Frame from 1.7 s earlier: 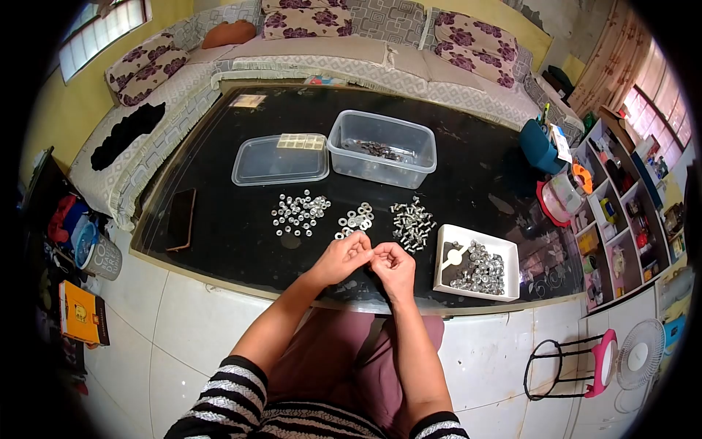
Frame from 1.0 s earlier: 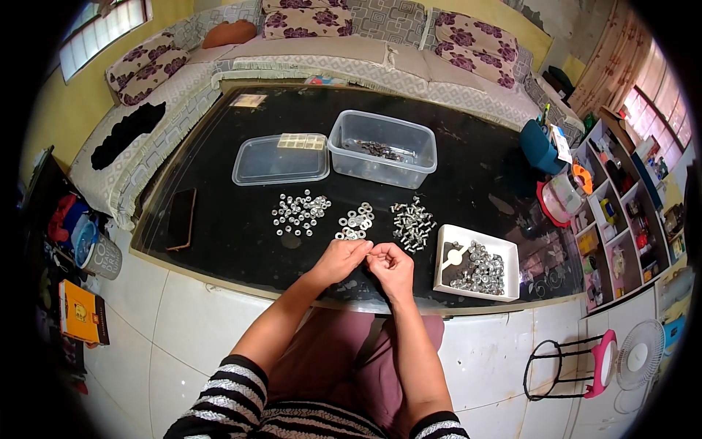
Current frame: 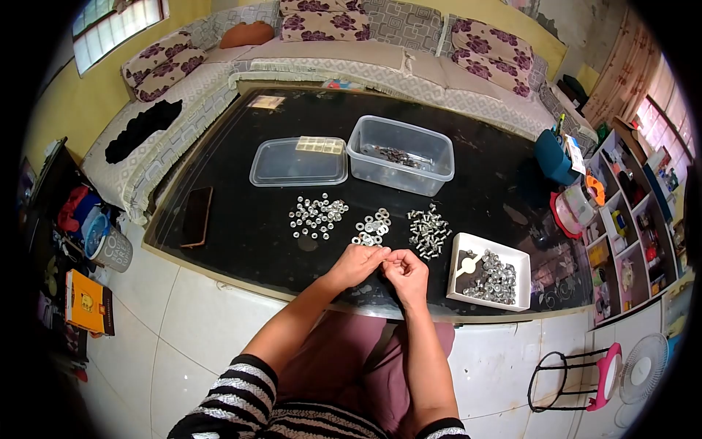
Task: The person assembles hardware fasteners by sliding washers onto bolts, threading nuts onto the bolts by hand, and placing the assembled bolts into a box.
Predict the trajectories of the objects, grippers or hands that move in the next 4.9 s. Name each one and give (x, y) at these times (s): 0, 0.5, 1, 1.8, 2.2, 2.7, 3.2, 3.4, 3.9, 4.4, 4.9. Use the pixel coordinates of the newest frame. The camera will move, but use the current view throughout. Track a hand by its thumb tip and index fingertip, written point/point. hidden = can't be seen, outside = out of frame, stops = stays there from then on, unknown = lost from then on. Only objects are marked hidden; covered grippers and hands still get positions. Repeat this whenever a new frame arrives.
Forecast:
small silver bolt: (387, 258) (388, 258) (387, 259) (390, 258) (388, 259) (388, 258) (392, 259) (426, 259) (430, 264) (433, 269) (433, 269)
small silver nut: hidden hidden (385, 258) (385, 256) (343, 228) (290, 208) hidden hidden hidden hidden hidden
left hand: (386, 252)/(379, 262) (386, 253)/(380, 260) (387, 251)/(383, 261) (384, 249)/(378, 257) (343, 232)/(342, 225) (288, 207)/(285, 202) (365, 231)/(365, 229) (379, 242)/(380, 239) stops
right hand: (383, 262)/(387, 259) (384, 262)/(388, 259) (383, 264)/(387, 260) (387, 262)/(391, 257) (387, 262)/(392, 258) (387, 262)/(392, 257) (393, 263)/(396, 260) (427, 264)/(430, 260) (444, 258)/(446, 253) (482, 270)/(485, 262) (472, 254)/(473, 250)

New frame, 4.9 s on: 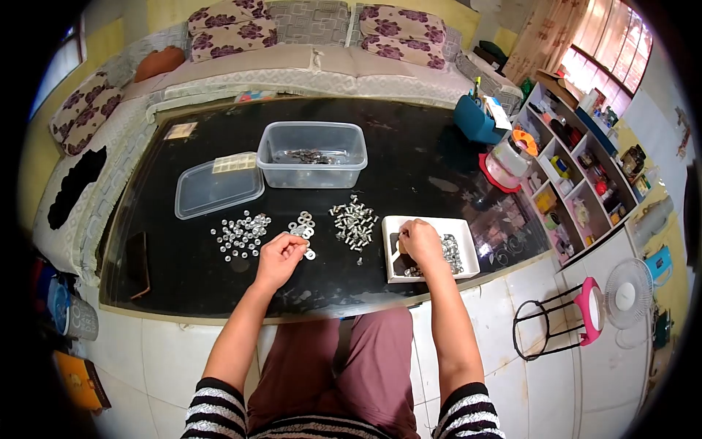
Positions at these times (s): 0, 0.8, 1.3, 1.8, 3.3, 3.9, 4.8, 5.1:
left hand: (303, 247)/(304, 245) (314, 261)/(313, 253) (319, 261)/(319, 253) (320, 262)/(318, 256) (313, 255)/(311, 265) stops
right hand: (405, 235)/(405, 230) (321, 256)/(321, 253) (325, 256)/(323, 254) (327, 256)/(323, 258) (316, 264)/(319, 259) stops

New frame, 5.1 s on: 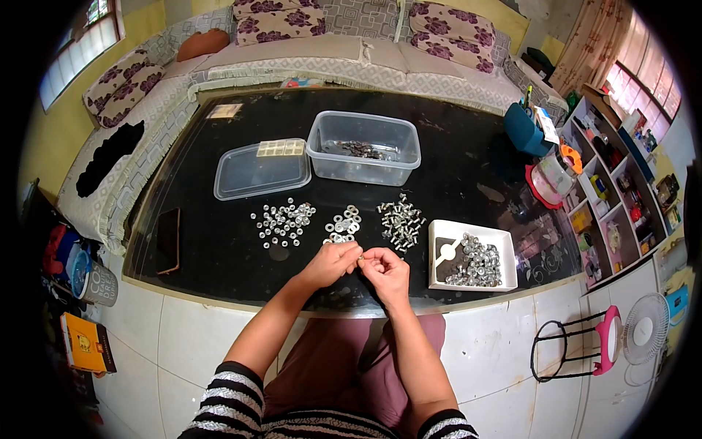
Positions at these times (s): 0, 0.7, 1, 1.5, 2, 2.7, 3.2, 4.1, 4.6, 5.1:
small silver nut: hidden hidden (360, 256) (360, 255) (361, 256) (361, 257) (359, 256) (341, 244) (258, 217) hidden
left hand: (361, 252)/(357, 259) (360, 254)/(356, 262) (362, 252)/(358, 260) (360, 250)/(357, 261) (361, 249)/(355, 264) (360, 252)/(358, 259) (358, 247)/(354, 262) (340, 248)/(336, 243) (256, 218)/(249, 215) (274, 218)/(270, 214)

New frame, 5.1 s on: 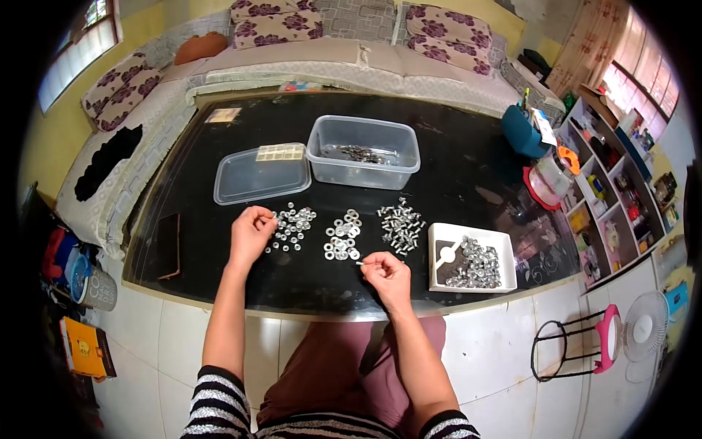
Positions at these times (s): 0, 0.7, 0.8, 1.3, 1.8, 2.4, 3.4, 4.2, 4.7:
white cardboard box of fasteners: (472, 258) (472, 258) (472, 258) (472, 258) (472, 261) (488, 253) (506, 255) stops
small silver bolt: (360, 263) (401, 263) (401, 263) (401, 263) hidden hidden hidden hidden hidden
bolt with nut and washer: hidden hidden hidden hidden hidden hidden hidden (465, 251) (396, 259)
left hand: (275, 223)/(271, 219) (331, 248)/(330, 246) (331, 249)/(330, 246) (342, 252)/(339, 251) (439, 259)/(423, 264) (456, 249)/(443, 257) (441, 249)/(429, 259) (420, 246)/(415, 258) (398, 259)/(392, 261)
right hand: (362, 267)/(366, 262) (425, 253)/(426, 250) (423, 254)/(424, 252) (474, 250)/(480, 239) (509, 269)/(512, 273) (520, 265)/(523, 270) (510, 254)/(512, 251) (469, 249)/(473, 246) (400, 261)/(405, 254)

